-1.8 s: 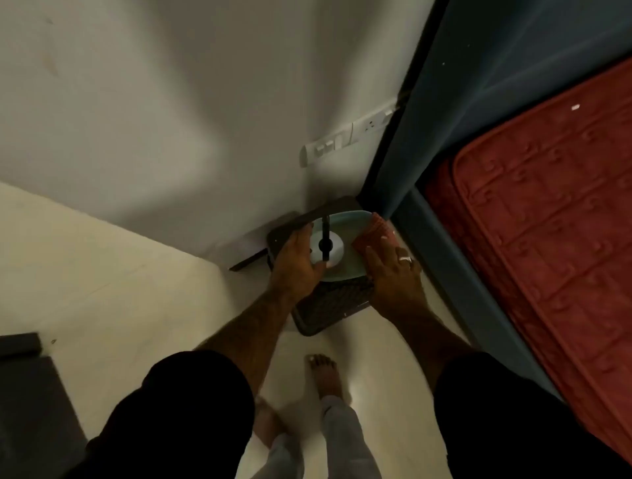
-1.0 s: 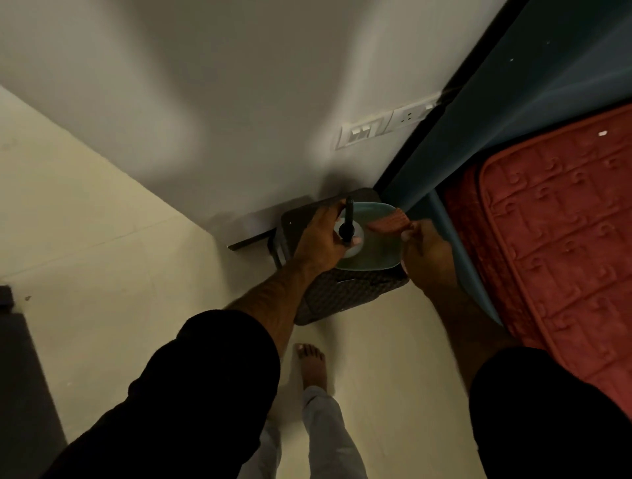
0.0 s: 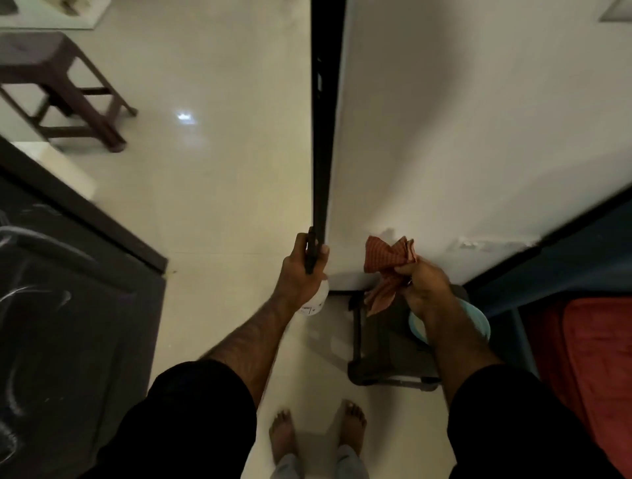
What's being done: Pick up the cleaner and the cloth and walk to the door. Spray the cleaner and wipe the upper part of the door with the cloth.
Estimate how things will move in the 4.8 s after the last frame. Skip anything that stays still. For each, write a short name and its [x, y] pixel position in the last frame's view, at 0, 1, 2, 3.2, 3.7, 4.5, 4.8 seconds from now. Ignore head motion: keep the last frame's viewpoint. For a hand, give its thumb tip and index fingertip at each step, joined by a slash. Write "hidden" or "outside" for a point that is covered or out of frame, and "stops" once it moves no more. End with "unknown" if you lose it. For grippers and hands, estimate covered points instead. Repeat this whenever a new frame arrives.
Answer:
white spray bottle with black trigger: [313, 286] outside hidden hidden hidden hidden hidden
red-orange checked cloth: [388, 267] outside hidden hidden hidden hidden hidden
left hand: [326, 245]/[317, 247] outside unknown
right hand: [396, 274]/[393, 258] outside unknown

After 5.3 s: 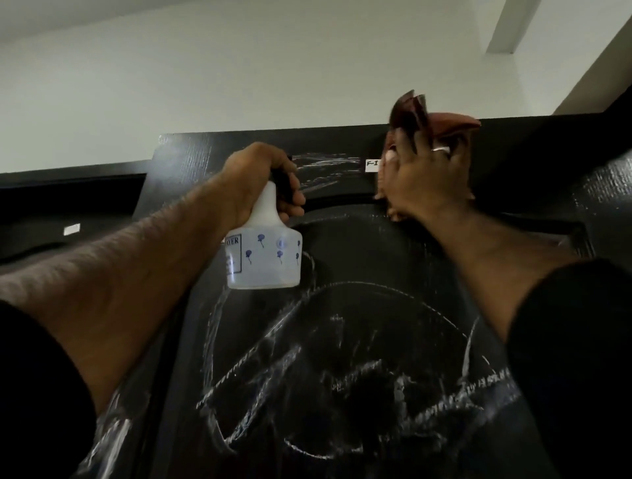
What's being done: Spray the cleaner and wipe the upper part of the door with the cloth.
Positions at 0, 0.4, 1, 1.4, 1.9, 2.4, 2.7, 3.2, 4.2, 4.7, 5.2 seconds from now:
white spray bottle with black trigger: [264, 237] [237, 245] [159, 237] [98, 230] [67, 238] [44, 240] [51, 238] [48, 243] [45, 249] [81, 258] [119, 262]
red-orange checked cloth: [427, 133] [390, 132] [249, 164] [227, 135] [162, 153] [196, 122] [190, 131] [155, 177] [158, 195] [169, 208] [182, 247]
left hand: [291, 177]/[297, 188] [263, 186]/[269, 197] [179, 176]/[188, 187] [119, 175]/[128, 184] [88, 181]/[100, 191] [66, 181]/[78, 191] [72, 180]/[85, 192] [71, 181]/[84, 194] [73, 190]/[85, 201] [104, 199]/[110, 210] [140, 203]/[150, 214]
right hand: [381, 157]/[388, 133] [360, 158]/[363, 135] [248, 192]/[240, 166] [197, 171]/[203, 144] [154, 179]/[158, 153] [156, 154]/[171, 129] [158, 158]/[176, 136] [150, 186]/[168, 160] [158, 210]/[175, 180] [155, 251]/[164, 216] [183, 255]/[207, 265]

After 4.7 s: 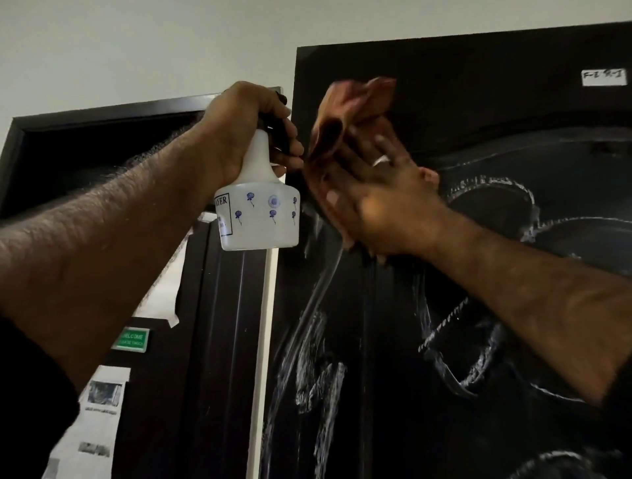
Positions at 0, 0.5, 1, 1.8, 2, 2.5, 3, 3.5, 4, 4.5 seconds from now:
white spray bottle with black trigger: [258, 193] [297, 199] [335, 191] [382, 215] [366, 225] [362, 212] [313, 234] [439, 231] [529, 204] [551, 200]
red-orange checked cloth: [351, 133] [370, 180] [428, 168] [612, 116] [459, 160] [549, 149] [399, 165] outside [621, 139] [614, 124]
left hand: [284, 120]/[294, 134] [327, 125]/[334, 140] [370, 113]/[378, 128] [419, 134]/[424, 148] [403, 138]/[407, 154] [403, 129]/[408, 143] [349, 149]/[356, 165] [486, 144]/[493, 158] [583, 120]/[584, 133] [608, 110]/[602, 126]
right hand: [337, 185]/[332, 146] [377, 189]/[397, 202] [425, 173]/[443, 188] [574, 141]/[578, 161] [461, 168]/[462, 179] [553, 141]/[560, 162] [401, 177]/[409, 187] outside outside/[624, 162] [627, 151]/[603, 158]

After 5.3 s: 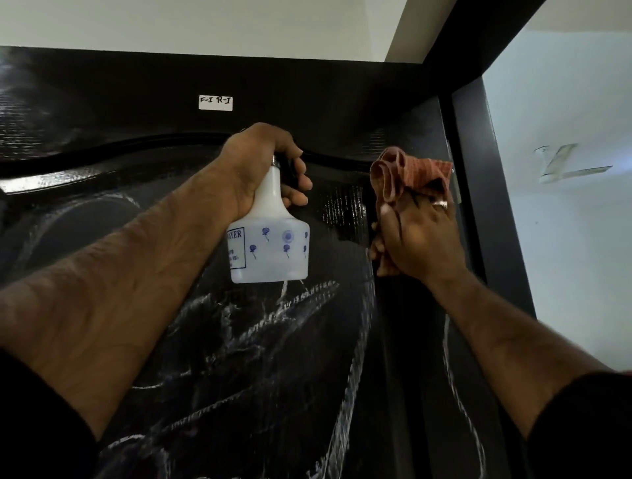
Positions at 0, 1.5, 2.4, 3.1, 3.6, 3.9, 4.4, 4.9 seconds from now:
white spray bottle with black trigger: [268, 227] [327, 245] [304, 410] [248, 405] [191, 420] [131, 434] [75, 433] outside
red-orange checked cloth: [407, 188] [434, 193] [420, 307] [375, 205] [351, 192] [295, 245] [258, 278] [202, 287]
left hand: [296, 156]/[304, 167] [358, 177]/[362, 187] [327, 304]/[336, 312] [279, 297]/[285, 302] [228, 302]/[234, 309] [179, 308]/[187, 313] [121, 301]/[134, 303] [35, 337]/[55, 337]
right hand: [392, 201]/[394, 197] [413, 211]/[413, 185] [400, 329]/[397, 301] [350, 234]/[363, 206] [320, 227]/[333, 195] [288, 279]/[285, 235] [256, 305]/[249, 258] [203, 334]/[186, 289]

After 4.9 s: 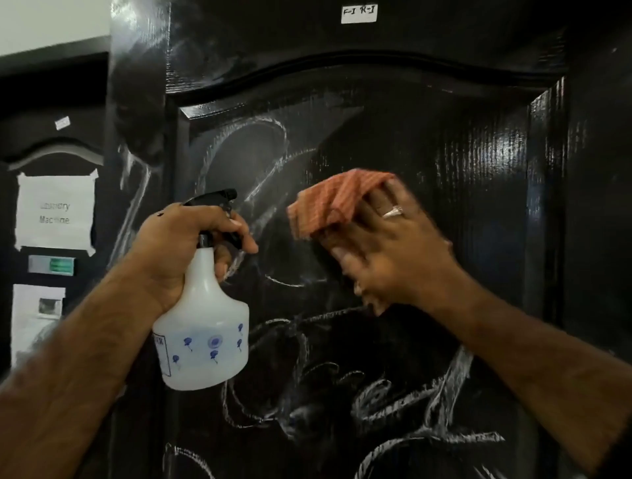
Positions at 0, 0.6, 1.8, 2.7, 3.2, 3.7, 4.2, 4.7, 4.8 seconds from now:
white spray bottle with black trigger: [201, 318] [134, 304] [39, 296] [34, 293] outside outside outside outside outside
red-orange checked cloth: [341, 207] [316, 190] [340, 118] [203, 124] [130, 148] [125, 118] [139, 117] [154, 167] [136, 161]
left hand: [231, 227]/[242, 229] [166, 216]/[181, 217] [75, 211]/[95, 218] [61, 212]/[80, 217] [11, 214]/[22, 220] [6, 206]/[18, 214] [13, 201]/[23, 207] [2, 205]/[15, 211] [10, 209]/[21, 214]
right hand: [341, 249]/[326, 208] [303, 230]/[301, 190] [308, 147]/[338, 125] [176, 176]/[181, 134] [106, 182]/[114, 142] [100, 155]/[119, 119] [120, 139]/[140, 109] [128, 186]/[159, 156] [108, 182]/[142, 155]

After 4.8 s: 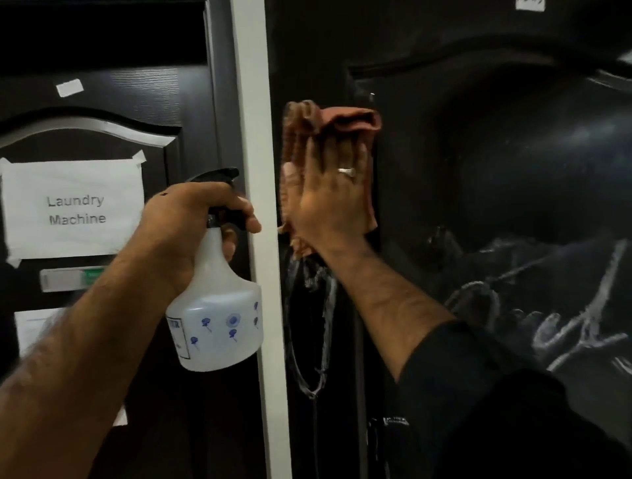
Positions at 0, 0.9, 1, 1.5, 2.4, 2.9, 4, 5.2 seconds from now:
white spray bottle with black trigger: [214, 299] [321, 307] [331, 306] [405, 302] [571, 295] [565, 292] [620, 285] outside
red-orange checked cloth: [326, 138] [484, 167] [508, 162] [568, 174] [588, 197] outside outside outside
left hand: [239, 200]/[245, 206] [351, 228]/[353, 231] [361, 226]/[362, 229] [437, 229]/[434, 230] [588, 230]/[586, 233] [600, 229]/[575, 229] outside/[615, 223] outside/[608, 283]
right hand: [295, 164]/[320, 132] [468, 180]/[481, 161] [488, 174]/[502, 161] [540, 188]/[555, 172] [588, 214]/[591, 185] outside outside outside

